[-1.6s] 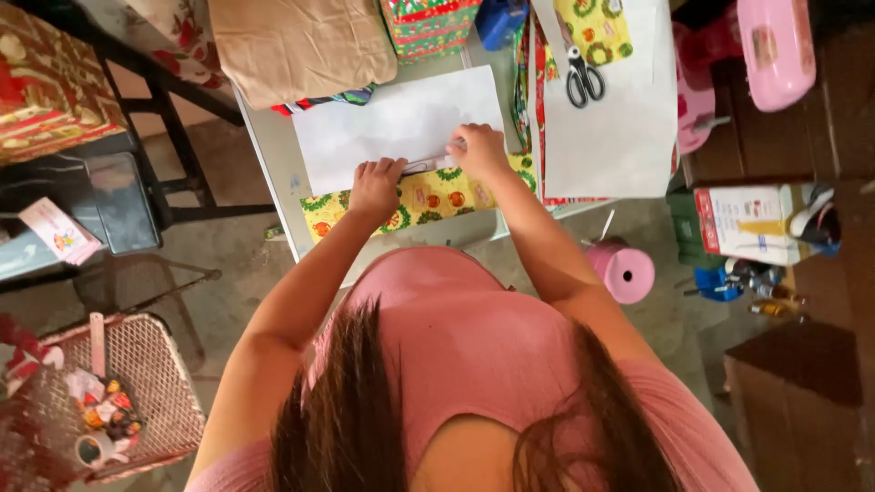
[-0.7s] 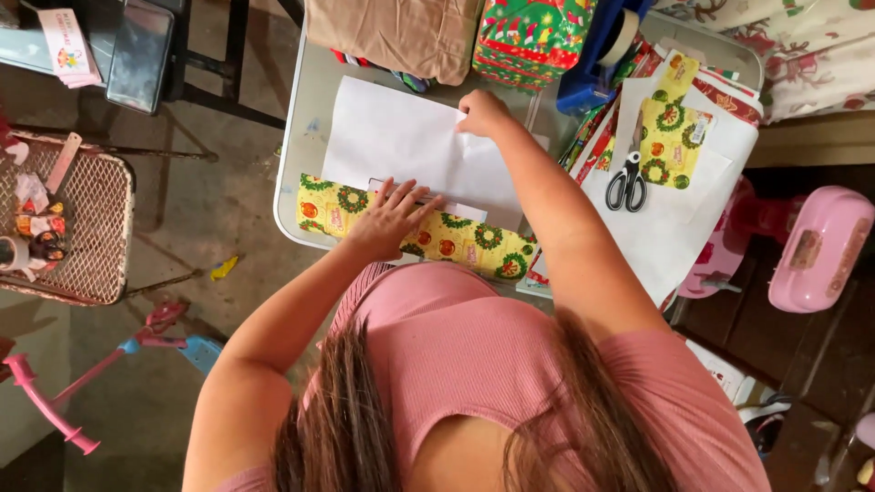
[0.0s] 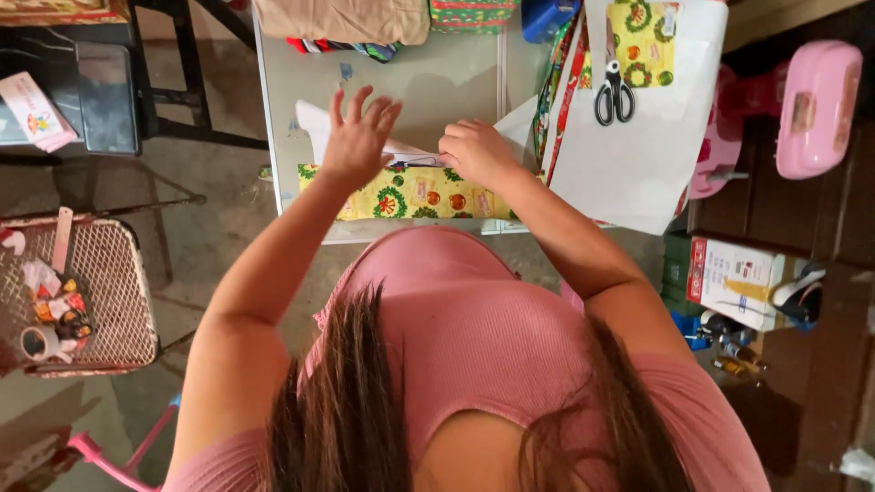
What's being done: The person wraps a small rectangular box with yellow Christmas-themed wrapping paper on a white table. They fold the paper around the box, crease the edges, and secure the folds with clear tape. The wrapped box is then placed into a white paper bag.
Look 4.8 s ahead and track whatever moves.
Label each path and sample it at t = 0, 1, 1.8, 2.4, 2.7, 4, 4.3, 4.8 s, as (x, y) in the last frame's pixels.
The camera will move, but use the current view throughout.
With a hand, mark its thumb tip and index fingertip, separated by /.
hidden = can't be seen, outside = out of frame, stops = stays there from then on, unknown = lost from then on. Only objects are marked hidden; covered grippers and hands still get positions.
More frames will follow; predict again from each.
yellow Christmas wrapping paper: (417, 180) (423, 193) (426, 186) (416, 184) (400, 182) (424, 162) (426, 170) (418, 169)
left hand: (390, 159)/(398, 106) (309, 160)/(300, 167) (403, 173)/(408, 155) (386, 215)/(379, 215) (389, 217)/(387, 210) (427, 178)/(422, 172) (429, 185)/(425, 168) (399, 180)/(390, 169)
right hand: (439, 157)/(446, 154) (540, 159)/(539, 159) (543, 181)/(541, 183) (441, 175)/(441, 151) (440, 178)/(447, 157) (414, 201)/(419, 187) (439, 183)/(451, 166) (438, 179)/(451, 173)

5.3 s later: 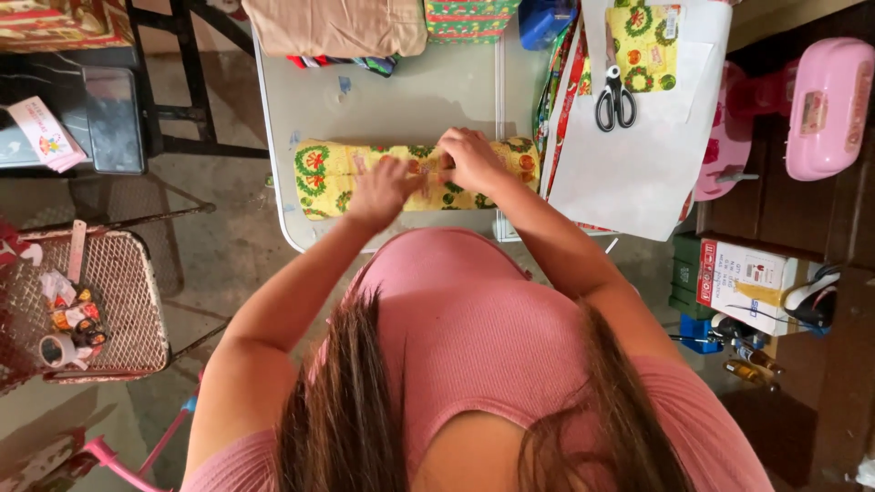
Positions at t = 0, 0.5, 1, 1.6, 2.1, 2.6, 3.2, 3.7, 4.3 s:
piece of clear tape: hidden hidden hidden (536, 49) (489, 103) (428, 173) (421, 169) hidden hidden
left hand: (414, 191)/(415, 184) (410, 208)/(421, 183) (401, 204)/(421, 181) (410, 196)/(421, 189) (414, 187)/(421, 181) (424, 214)/(418, 181) (416, 171)/(398, 181) (418, 169)/(401, 171) (401, 169)/(381, 162)
right hand: (435, 184)/(447, 167) outside/(586, 14) (570, 3)/(561, 13) (523, 56)/(514, 65) (488, 103)/(485, 111) (433, 175)/(445, 185) (431, 170)/(441, 176) (423, 174)/(445, 179) (424, 200)/(421, 185)

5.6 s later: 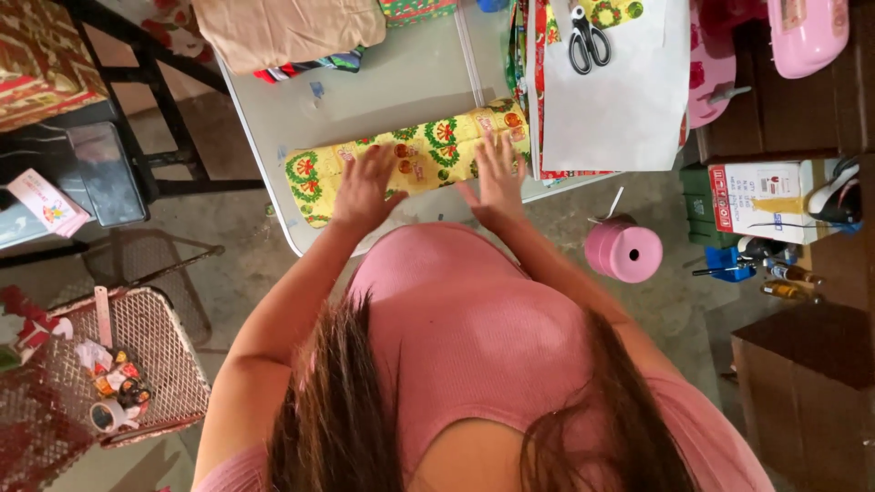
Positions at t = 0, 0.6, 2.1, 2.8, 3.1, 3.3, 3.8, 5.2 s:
yellow Christmas wrapping paper: (410, 161) (439, 164) (396, 162) (394, 165) (391, 168) (388, 166) (386, 162) (405, 149)
left hand: (407, 197)/(397, 150) (431, 174)/(426, 140) (390, 215)/(348, 182) (369, 156)/(367, 162) (359, 150)/(359, 161) (355, 153)/(355, 168) (347, 147)/(351, 157) (451, 133)/(440, 108)
right hand: (455, 179)/(475, 144) (445, 168)/(445, 159) (435, 151)/(435, 106) (434, 139)/(441, 127) (432, 152)/(440, 147) (424, 150)/(428, 145) (425, 145)/(430, 133) (417, 141)/(430, 114)

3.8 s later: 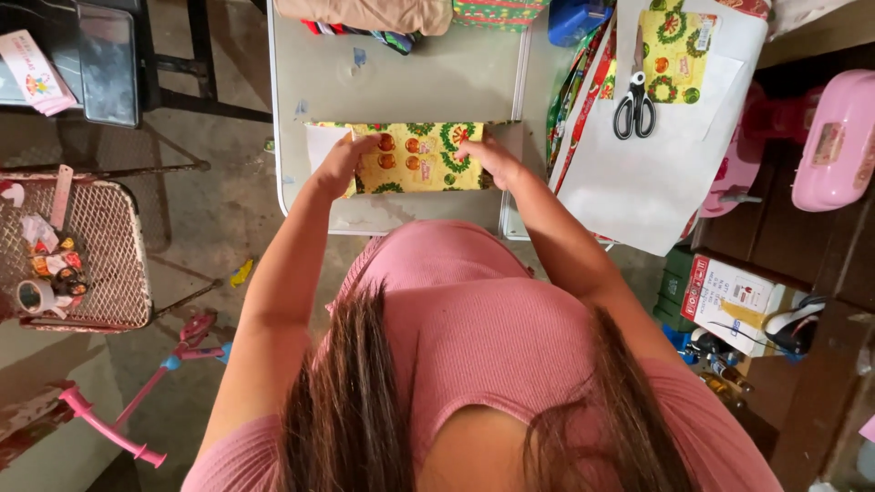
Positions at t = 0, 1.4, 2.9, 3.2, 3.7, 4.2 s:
yellow Christmas wrapping paper: (416, 157) (442, 154) (411, 136) (398, 144) stops
left hand: (384, 131)/(384, 140) (493, 157)/(488, 125) (472, 171)/(468, 173) (467, 189)/(460, 187) (476, 202)/(463, 181) (476, 185)/(465, 183)
right hand: (460, 153)/(467, 140) (458, 154)/(477, 127) (468, 182)/(473, 178) (472, 189)/(472, 177) (471, 182)/(468, 176) (495, 176)/(496, 180)

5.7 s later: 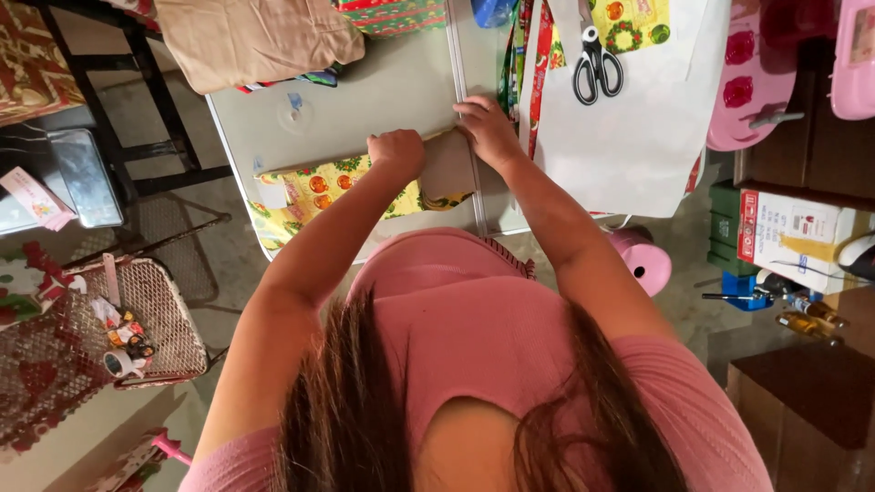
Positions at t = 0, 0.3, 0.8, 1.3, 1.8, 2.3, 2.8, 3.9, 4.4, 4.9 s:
yellow Christmas wrapping paper: (347, 183) (347, 177) (366, 182) (372, 183) (348, 178) (343, 179) (338, 185) (339, 180) (330, 178) (333, 175)
left hand: (410, 148)/(408, 153) (410, 146)/(409, 149) (417, 162)/(414, 160) (433, 164)/(429, 140) (430, 169)/(413, 132) (429, 189)/(429, 178) (415, 189)/(417, 187) (420, 181)/(418, 181) stops
right hand: (461, 122)/(460, 124) (429, 167)/(434, 154) (399, 182)/(423, 186) (408, 177)/(410, 164) (413, 189)/(421, 161) (416, 192)/(410, 165) outside (429, 162)/(431, 172) (407, 168)/(408, 177) (423, 177)/(428, 189)

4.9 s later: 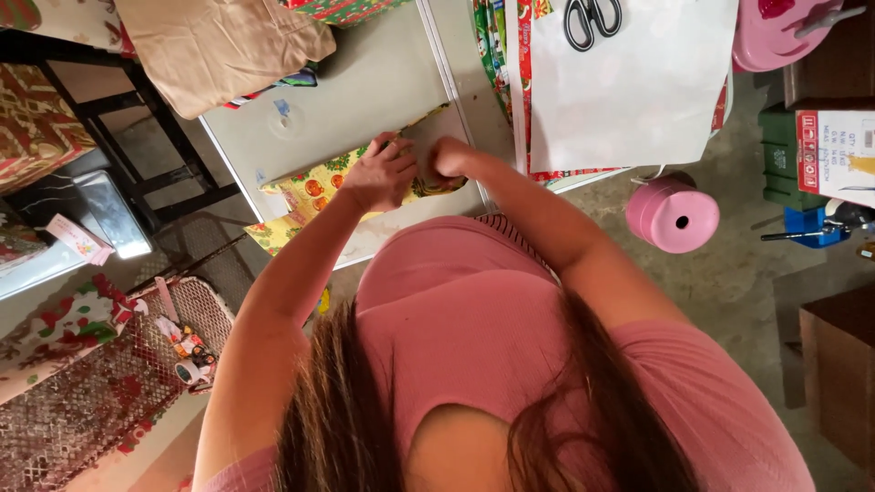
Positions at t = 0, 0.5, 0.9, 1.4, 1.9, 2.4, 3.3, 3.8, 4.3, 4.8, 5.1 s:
yellow Christmas wrapping paper: (336, 179) (332, 182) (332, 184) (337, 187) (352, 202) (354, 202) (362, 197) stops
left hand: (417, 169)/(413, 172) (391, 172)/(398, 104) (419, 167)/(394, 130) (405, 138)/(403, 143) (396, 194)/(403, 151) (390, 190)/(403, 166) (391, 182)/(403, 165) (396, 170)/(402, 169) stops
right hand: (430, 164)/(437, 175) (422, 135)/(426, 130) (411, 167)/(403, 156) (416, 145)/(421, 143) (413, 168)/(416, 169) (426, 166)/(403, 141) (409, 159)/(413, 156) (417, 163)/(421, 155) (405, 195)/(407, 180) (408, 149)/(414, 155) (405, 164)/(406, 147)

